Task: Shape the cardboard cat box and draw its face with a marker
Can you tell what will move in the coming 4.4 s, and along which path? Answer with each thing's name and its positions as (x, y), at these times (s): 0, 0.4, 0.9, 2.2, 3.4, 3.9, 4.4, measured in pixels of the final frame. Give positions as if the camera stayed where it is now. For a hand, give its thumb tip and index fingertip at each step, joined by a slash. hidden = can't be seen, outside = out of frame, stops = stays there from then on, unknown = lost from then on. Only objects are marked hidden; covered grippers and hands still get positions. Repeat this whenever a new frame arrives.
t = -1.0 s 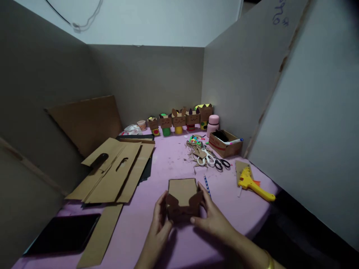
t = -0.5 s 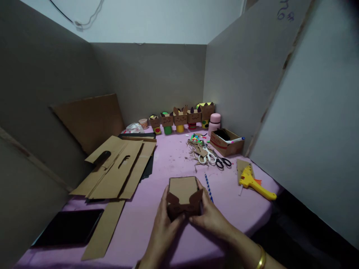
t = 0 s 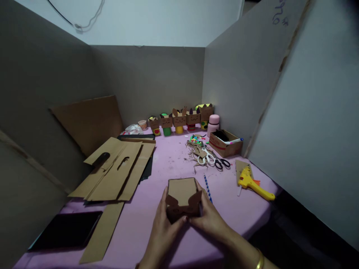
cardboard cat box: (183, 199) (184, 198) (183, 199) (182, 202) (182, 205) (176, 211) (176, 207)
right hand: (188, 218)/(195, 180) (186, 215)/(195, 180) (186, 217)/(195, 180) (190, 217)/(194, 185) (189, 226)/(196, 182) (200, 217)/(195, 182) (194, 213)/(193, 183)

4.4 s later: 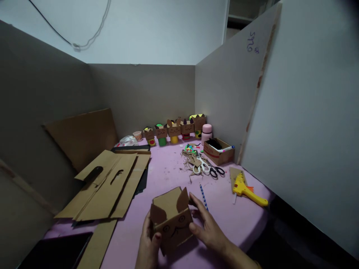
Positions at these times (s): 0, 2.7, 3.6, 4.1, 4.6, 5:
cardboard cat box: (172, 221) (173, 175) (177, 180) (179, 180) (170, 185) (167, 189)
left hand: (157, 230)/(156, 208) (176, 183)/(158, 177) (162, 182)/(162, 173) (170, 181)/(169, 173) (157, 178)/(158, 171) (156, 178)/(160, 172)
right hand: (191, 226)/(189, 195) (173, 183)/(186, 161) (177, 193)/(182, 168) (189, 180)/(180, 179) (171, 204)/(180, 169) (171, 211)/(180, 171)

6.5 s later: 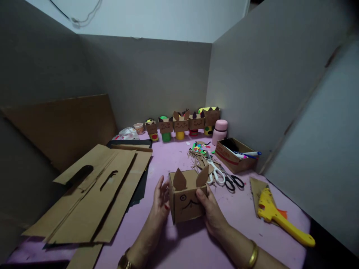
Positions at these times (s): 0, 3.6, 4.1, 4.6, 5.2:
cardboard cat box: (188, 196) (193, 242) stops
right hand: (197, 190)/(197, 177) outside unknown

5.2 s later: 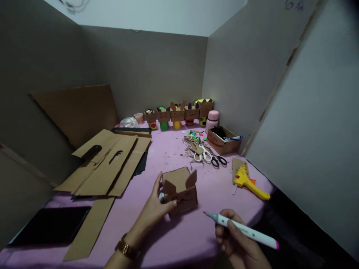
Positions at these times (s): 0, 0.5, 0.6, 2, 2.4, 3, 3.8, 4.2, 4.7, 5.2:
cardboard cat box: (181, 191) outside outside outside stops
white marker with pink tip: (242, 229) outside outside outside outside outside outside stops
white marker cap: (162, 197) outside outside outside stops
left hand: (179, 198)/(163, 173) outside/(177, 237) outside/(176, 240) outside/(173, 241) stops
right hand: (229, 220)/(223, 220) outside outside outside outside outside outside outside outside outside

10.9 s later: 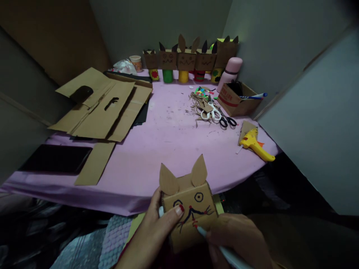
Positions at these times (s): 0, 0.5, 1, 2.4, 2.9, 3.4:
right hand: (212, 247)/(209, 244) (213, 236)/(213, 244) (216, 238)/(216, 246) (209, 247)/(209, 250) unknown

